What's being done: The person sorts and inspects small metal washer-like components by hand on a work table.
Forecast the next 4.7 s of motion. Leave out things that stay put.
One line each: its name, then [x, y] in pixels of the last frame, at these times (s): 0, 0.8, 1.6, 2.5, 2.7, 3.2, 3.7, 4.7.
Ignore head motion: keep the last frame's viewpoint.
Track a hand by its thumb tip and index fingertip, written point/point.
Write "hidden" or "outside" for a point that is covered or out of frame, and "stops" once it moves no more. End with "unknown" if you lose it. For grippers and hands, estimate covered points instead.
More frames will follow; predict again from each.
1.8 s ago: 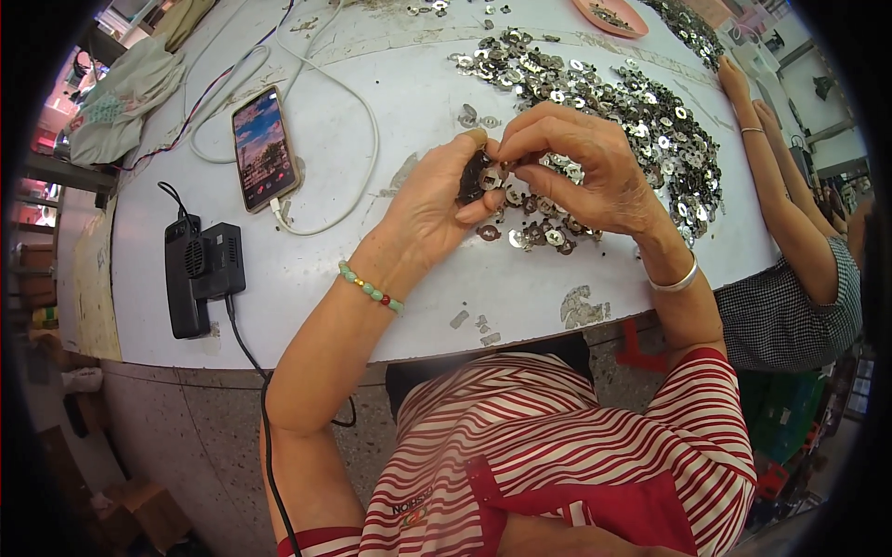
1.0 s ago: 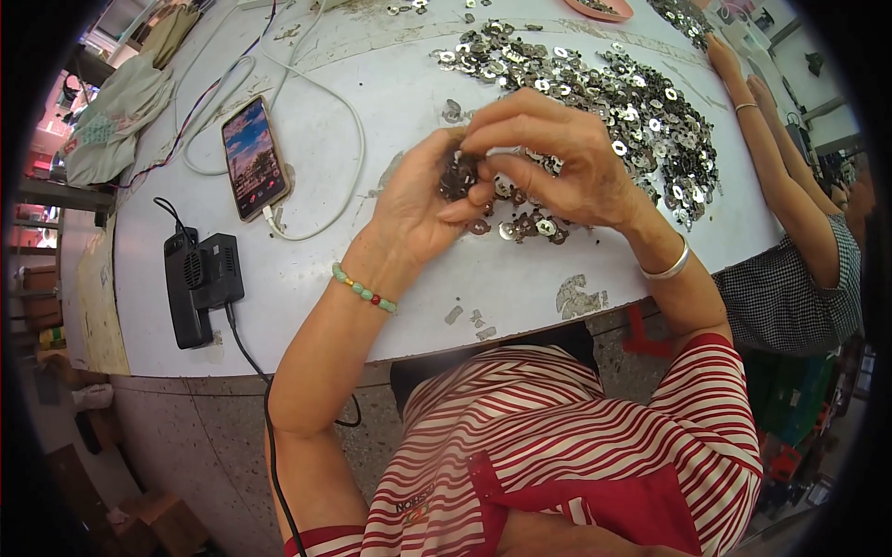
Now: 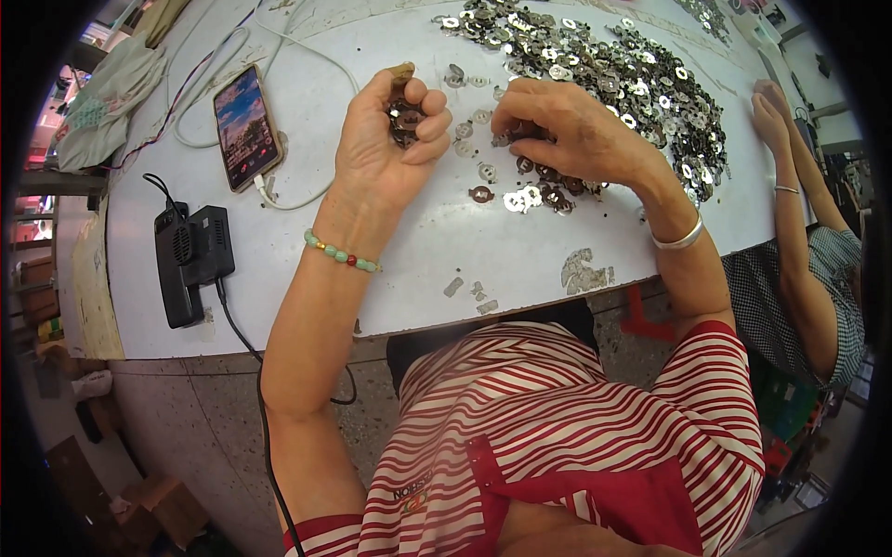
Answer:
handful of metal washers: [403, 121] [407, 118] [409, 123] [438, 136] [452, 141] [459, 147] [468, 152] [473, 150]
small clump of metal washers: hidden hidden [529, 111] [525, 87] [523, 81] [518, 75] [511, 81] [508, 108]
left hand: [401, 65]/[406, 93] [413, 69]/[414, 96] [418, 73]/[416, 100] [443, 80]/[462, 106] [459, 87]/[479, 113] [466, 93]/[490, 123] [485, 103]/[505, 131] [482, 102]/[502, 127]
right hand: [524, 142]/[513, 125] [551, 99]/[545, 89] [533, 124]/[524, 102] [533, 90]/[519, 86] [533, 73]/[514, 70] [532, 65]/[508, 63] [527, 69]/[506, 67] [522, 107]/[502, 98]

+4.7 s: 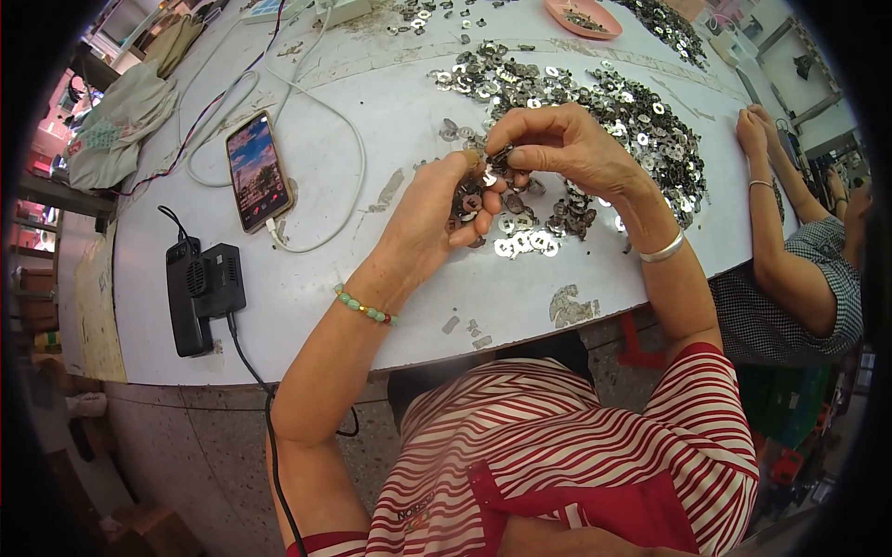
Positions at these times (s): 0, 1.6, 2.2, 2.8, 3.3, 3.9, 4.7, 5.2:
handful of metal washers: [467, 199] [463, 192] [458, 187] [446, 177] [441, 179] [431, 174] [447, 189] [461, 195]
small metal washer: hidden hidden hidden hidden hidden [506, 169] [506, 148] [502, 147]
left hand: [474, 155]/[492, 177] [463, 150]/[489, 168] [456, 149]/[484, 163] [439, 141]/[466, 155] [436, 142]/[459, 156] [430, 136]/[454, 148] [455, 142]/[476, 160] [469, 147]/[490, 170]
right hand: [510, 159]/[492, 151] [501, 175]/[490, 141] [489, 182]/[484, 160] [499, 161]/[493, 151] [505, 187]/[497, 161] [511, 179]/[507, 157] [514, 142]/[504, 139] [515, 146]/[513, 134]

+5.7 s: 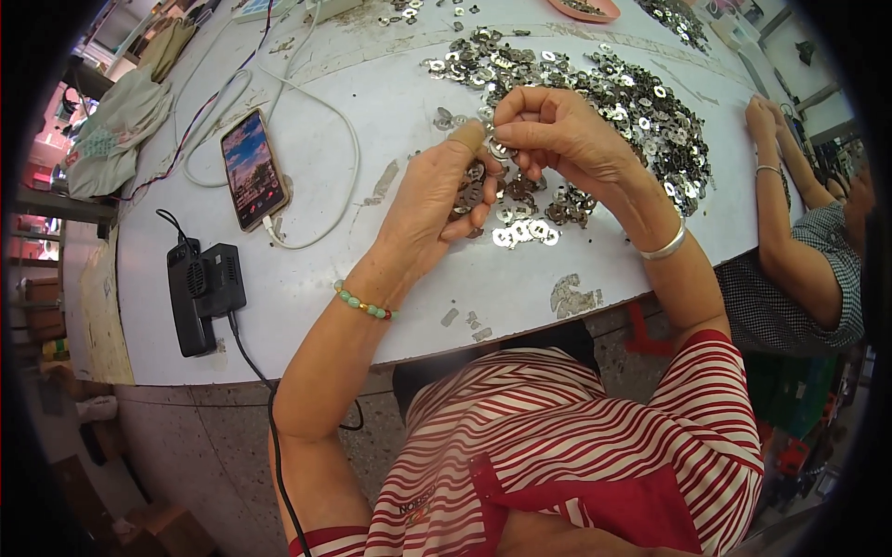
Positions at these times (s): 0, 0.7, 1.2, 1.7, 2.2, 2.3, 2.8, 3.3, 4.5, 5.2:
handful of metal washers: [467, 192] [460, 190] [424, 164] [423, 161] [423, 166] [422, 165] [424, 168] [426, 171] [444, 173] [457, 182]
small metal washer: hidden hidden hidden hidden hidden hidden hidden hidden [496, 122] [477, 139]
left hand: [478, 128]/[492, 168] [473, 138]/[487, 164] [422, 120]/[449, 138] [418, 122]/[448, 123] [411, 122]/[440, 134] [415, 124]/[441, 135] [417, 125]/[439, 138] [423, 132]/[443, 143] [443, 131]/[464, 149] [456, 134]/[481, 158]
right hand: [500, 132]/[498, 131] [496, 134]/[486, 141] [504, 150]/[499, 136] [510, 169]/[503, 156] [508, 170]/[502, 157] [507, 171]/[502, 159] [504, 177]/[495, 152] [509, 150]/[503, 139] [513, 117]/[502, 110] [491, 135]/[481, 130]

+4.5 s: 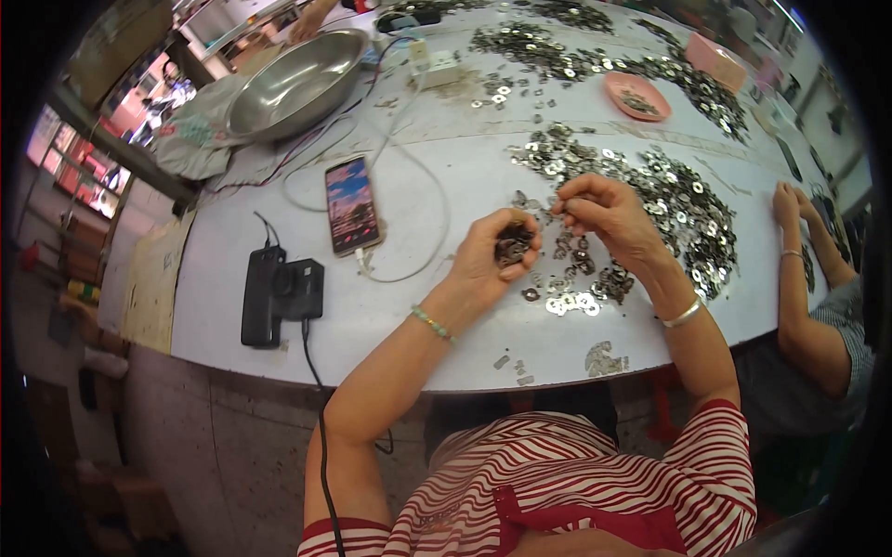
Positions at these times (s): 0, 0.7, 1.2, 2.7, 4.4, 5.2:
small metal washer: [556, 207] [541, 220] [541, 226] [540, 221] hidden hidden
left hand: [515, 209]/[529, 227] [525, 213]/[542, 235] [526, 216]/[540, 231] [528, 214]/[537, 226] [285, 73]/[294, 72] [503, 212]/[510, 202]
right hand: [570, 204]/[562, 198] [552, 218]/[545, 212] [550, 225]/[546, 214] [551, 226]/[540, 211] [554, 226]/[541, 224] [576, 211]/[574, 204]

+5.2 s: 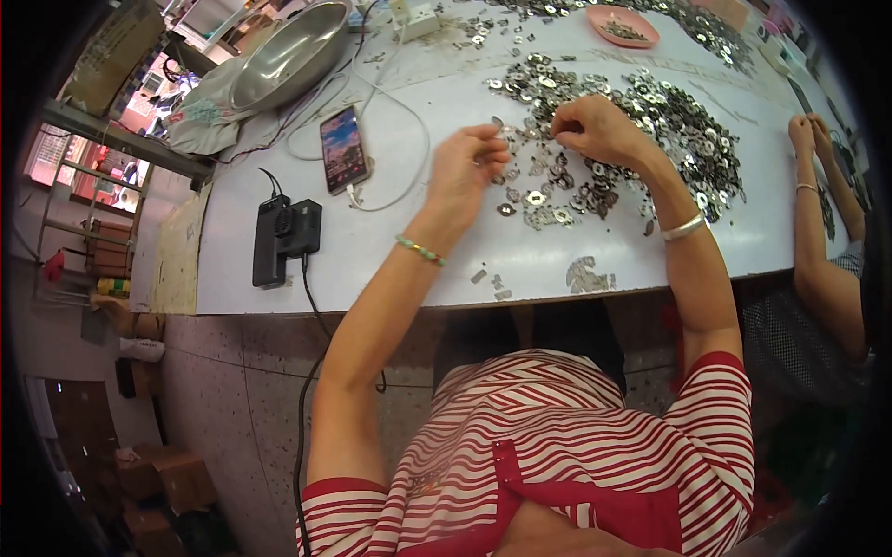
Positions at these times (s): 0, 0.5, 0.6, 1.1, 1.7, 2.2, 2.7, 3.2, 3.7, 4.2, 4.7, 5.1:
small bunch of metal washers: hidden hidden hidden hidden hidden [525, 160] [512, 151] [511, 152] [482, 167] [451, 162] [475, 175] [458, 161]
left hand: [485, 140]/[494, 131] [471, 152]/[478, 145] [476, 153]/[485, 144] [476, 150]/[488, 143] [479, 146]/[488, 139] [477, 157]/[488, 148] [503, 165]/[504, 153] [507, 168]/[502, 161] [466, 130]/[512, 142] [436, 136]/[465, 133] [472, 150]/[504, 155] [448, 139]/[475, 147]
right hand: [563, 136]/[561, 130] [560, 155]/[560, 149] [559, 160]/[560, 155] [558, 218]/[566, 208] [534, 166]/[535, 157] [531, 154]/[536, 153] [522, 146]/[527, 143] [515, 143]/[516, 146] [507, 156]/[517, 154] [518, 213]/[519, 199] [517, 167]/[514, 159] [530, 138]/[523, 126]

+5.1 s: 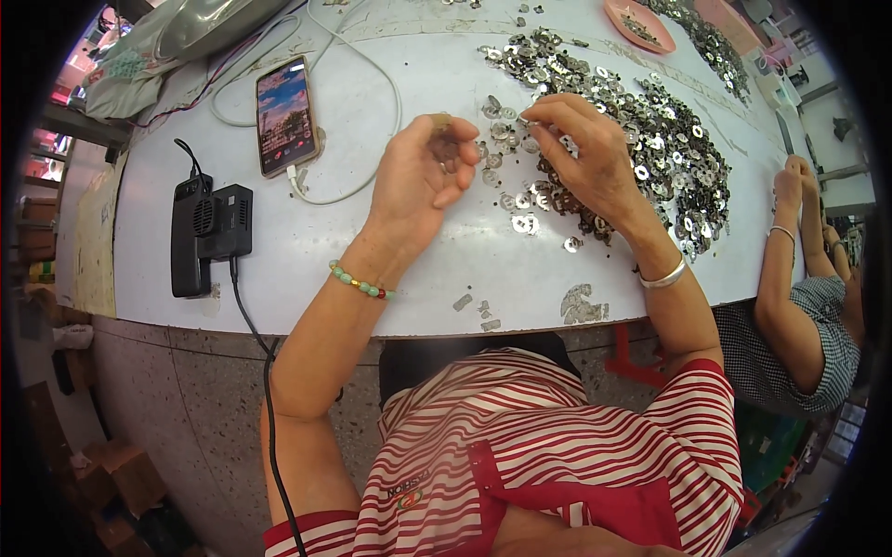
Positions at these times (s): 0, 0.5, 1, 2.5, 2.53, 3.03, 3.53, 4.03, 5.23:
small bunch of metal washers: [445, 146] [426, 123] [449, 121] [487, 138] [483, 138] [476, 144] [479, 147] [491, 156] [512, 159]
small metal washer: hidden hidden hidden hidden hidden hidden [563, 136] [560, 133] [544, 140]
left hand: [434, 115]/[469, 131] [423, 97]/[443, 103] [449, 93]/[471, 105] [476, 105]/[514, 123] [474, 105]/[511, 122] [465, 104]/[498, 122] [472, 107]/[502, 124] [500, 126]/[520, 135] [517, 135]/[523, 147]
right hand: [538, 131]/[533, 115] [518, 158]/[513, 138] [522, 150]/[511, 130] [542, 126]/[533, 111] [550, 125]/[542, 110] [560, 166]/[549, 148] [566, 147]/[557, 133] [567, 136]/[556, 133] [555, 143]/[550, 137]

